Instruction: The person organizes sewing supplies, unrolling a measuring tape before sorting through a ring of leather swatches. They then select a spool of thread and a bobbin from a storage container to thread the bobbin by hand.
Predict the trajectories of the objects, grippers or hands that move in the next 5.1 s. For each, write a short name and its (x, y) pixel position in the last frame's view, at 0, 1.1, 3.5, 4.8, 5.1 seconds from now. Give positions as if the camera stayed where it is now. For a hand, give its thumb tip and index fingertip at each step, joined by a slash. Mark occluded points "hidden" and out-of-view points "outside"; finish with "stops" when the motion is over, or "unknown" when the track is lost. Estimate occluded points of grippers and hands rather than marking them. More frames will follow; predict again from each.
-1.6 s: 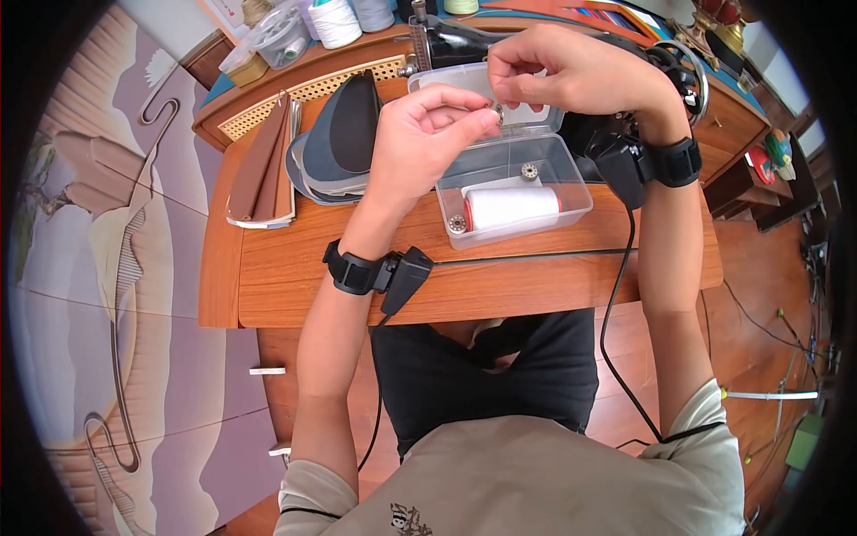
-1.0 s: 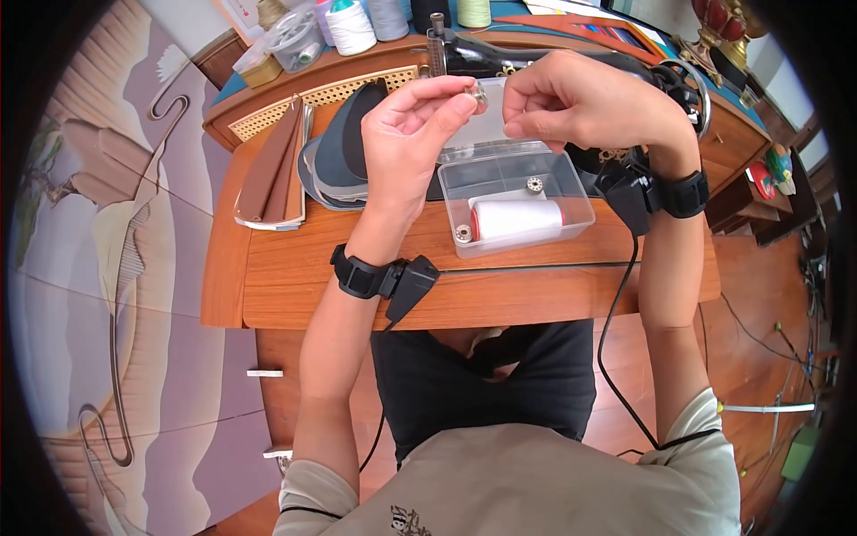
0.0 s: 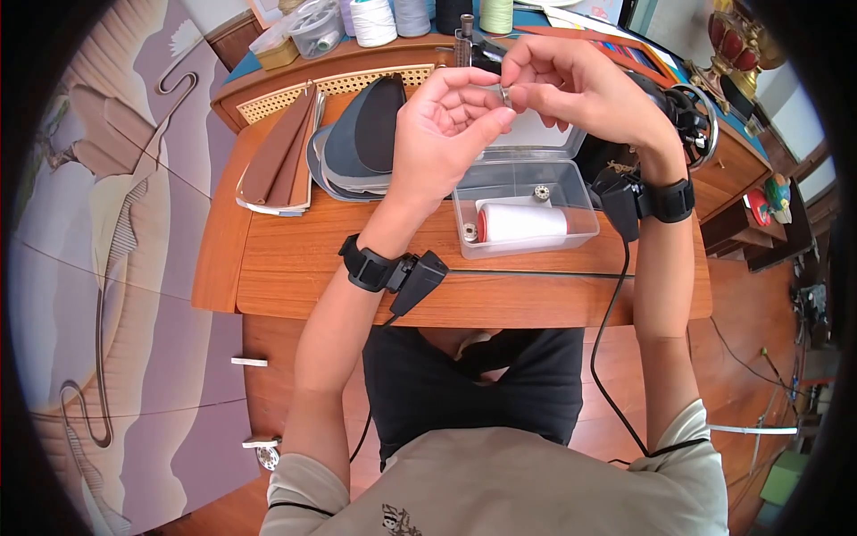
small metal bobbin: (505, 96) (502, 90) hidden outside outside

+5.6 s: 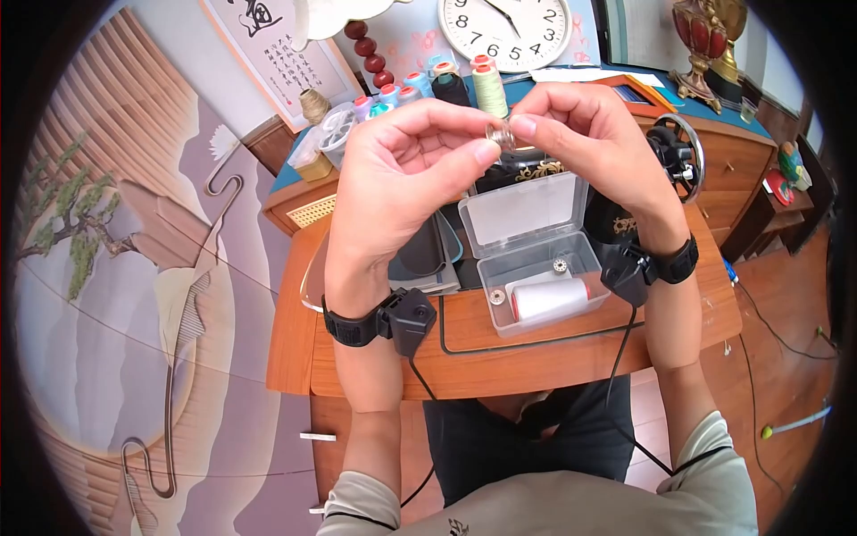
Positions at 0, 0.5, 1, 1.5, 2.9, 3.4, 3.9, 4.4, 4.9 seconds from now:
small metal bobbin: (499, 137) (499, 132) (490, 123) (507, 134) (511, 157) (510, 160) (516, 167) (518, 173) (511, 185)
left hand: (489, 149)/(490, 118) (489, 132)/(488, 122) (476, 130)/(479, 107) (501, 147)/(499, 132) (501, 172)/(501, 153) (503, 170)/(495, 149) (508, 183)/(507, 161) (500, 182)/(503, 158) (495, 187)/(501, 167)
right hand: (514, 125)/(512, 142) (512, 140)/(519, 151) (509, 136)/(514, 143) (520, 148)/(530, 154) (520, 148)/(533, 159) (526, 146)/(535, 158) (524, 147)/(534, 161) (525, 158)/(535, 170) (524, 161)/(527, 173)

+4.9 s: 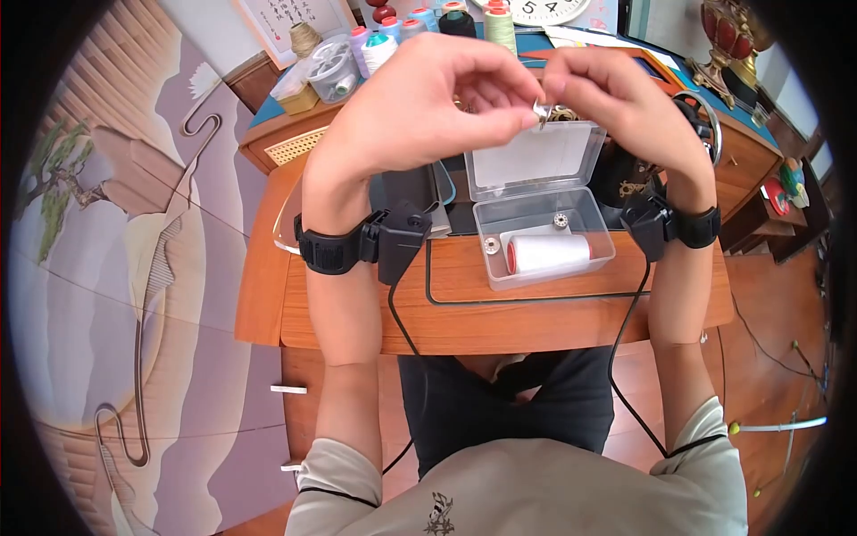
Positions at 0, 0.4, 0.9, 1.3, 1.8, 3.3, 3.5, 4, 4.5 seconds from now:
small metal bobbin: (541, 114) (535, 66) (558, 101) (573, 129) (581, 111) (563, 73) (556, 64) (537, 28) (549, 67)
left hand: (523, 112)/(530, 94) (525, 75)/(527, 57) (539, 48)/(528, 30) (552, 132)/(556, 106) (549, 121)/(567, 91) (552, 94)/(551, 70) (549, 70)/(553, 57) (526, 29)/(536, 34) (528, 60)/(541, 69)
right hand: (555, 93)/(555, 108) (541, 116)/(544, 126) (554, 127)/(558, 141) (577, 86)/(571, 105) (594, 46)/(585, 62) (581, 45)/(570, 62) (579, 43)/(560, 54) (567, 49)/(547, 46) (571, 55)/(558, 57)

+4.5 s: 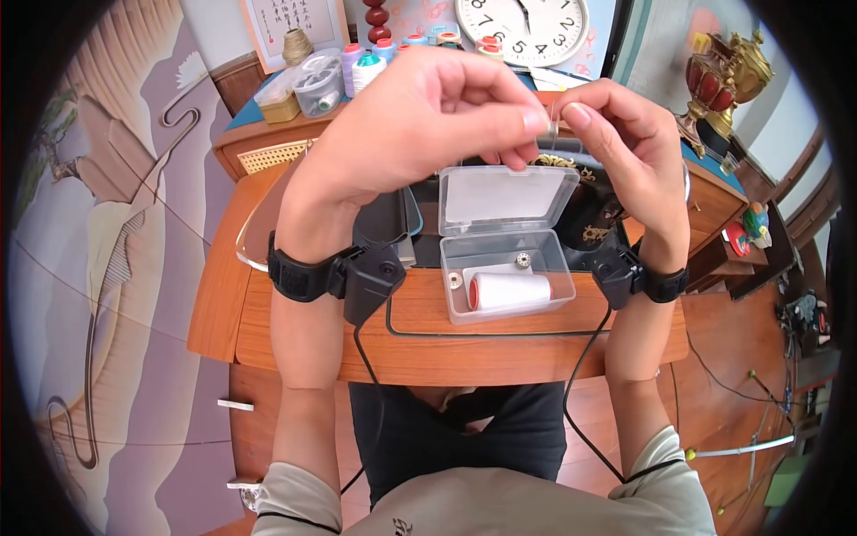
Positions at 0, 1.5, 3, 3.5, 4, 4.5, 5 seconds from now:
small metal bobbin: (550, 122) (553, 167) (554, 132) (567, 125) (549, 91) (552, 143) (559, 136)
left hand: (534, 114)/(541, 121) (554, 176)/(545, 153) (537, 143)/(542, 118) (549, 136)/(558, 111) (536, 106)/(537, 83) (537, 152)/(540, 128) (538, 140)/(546, 119)
right hand: (569, 111)/(555, 110) (595, 109)/(582, 113) (580, 111)/(574, 123) (559, 123)/(555, 135) (554, 139)/(556, 150) (567, 123)/(566, 132) (554, 134)/(553, 142)

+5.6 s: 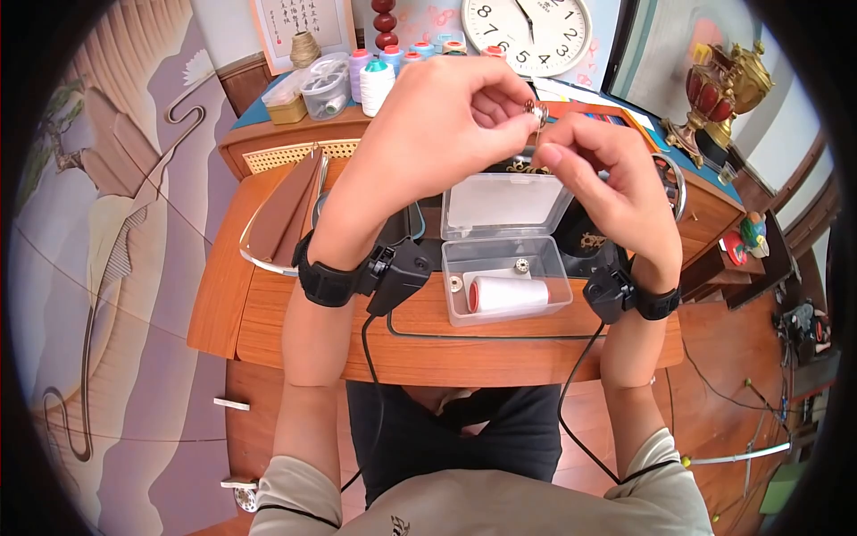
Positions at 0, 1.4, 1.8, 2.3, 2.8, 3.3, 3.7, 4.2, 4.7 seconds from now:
small metal bobbin: (537, 115) (562, 162) (545, 89) (558, 132) (543, 121) (540, 75) (549, 140) (544, 85) (547, 149)
left hand: (524, 127)/(526, 109) (544, 172)/(551, 148) (535, 102)/(536, 86) (536, 136)/(551, 117) (532, 130)/(526, 114) (528, 83)/(534, 66) (536, 150)/(537, 130) (532, 94)/(536, 78) (537, 153)/(539, 136)
right hand: (548, 149)/(551, 156) (593, 112)/(574, 122) (548, 147)/(539, 143) (562, 119)/(548, 122) (550, 113)/(544, 113) (539, 119)/(538, 112) (563, 111)/(562, 103) (540, 134)/(548, 128) (553, 134)/(558, 137)

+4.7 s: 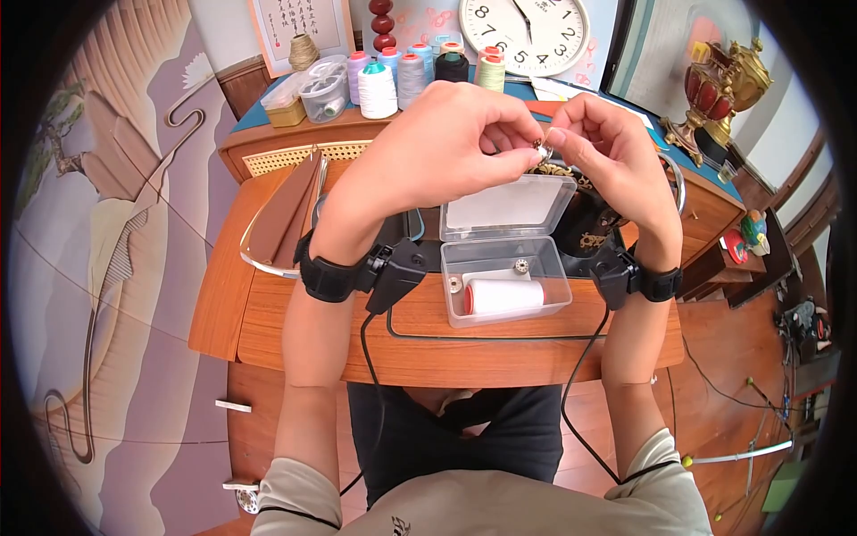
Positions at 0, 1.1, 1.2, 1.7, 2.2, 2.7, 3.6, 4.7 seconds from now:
small metal bobbin: (542, 150) (538, 155) (535, 134) (547, 163) (538, 164) (565, 167) (552, 153) (545, 106)
left hand: (532, 154)/(535, 137) (527, 162)/(531, 143) (525, 144)/(526, 126) (525, 172)/(540, 154) (519, 175)/(525, 155) (536, 174)/(556, 151) (528, 158)/(540, 136) (534, 120)/(539, 100)
right hand: (549, 135)/(554, 137) (555, 143)/(555, 155) (547, 147)/(547, 158) (545, 151)/(543, 168) (557, 139)/(554, 154) (600, 100)/(583, 128) (564, 128)/(557, 143) (543, 165)/(539, 180)

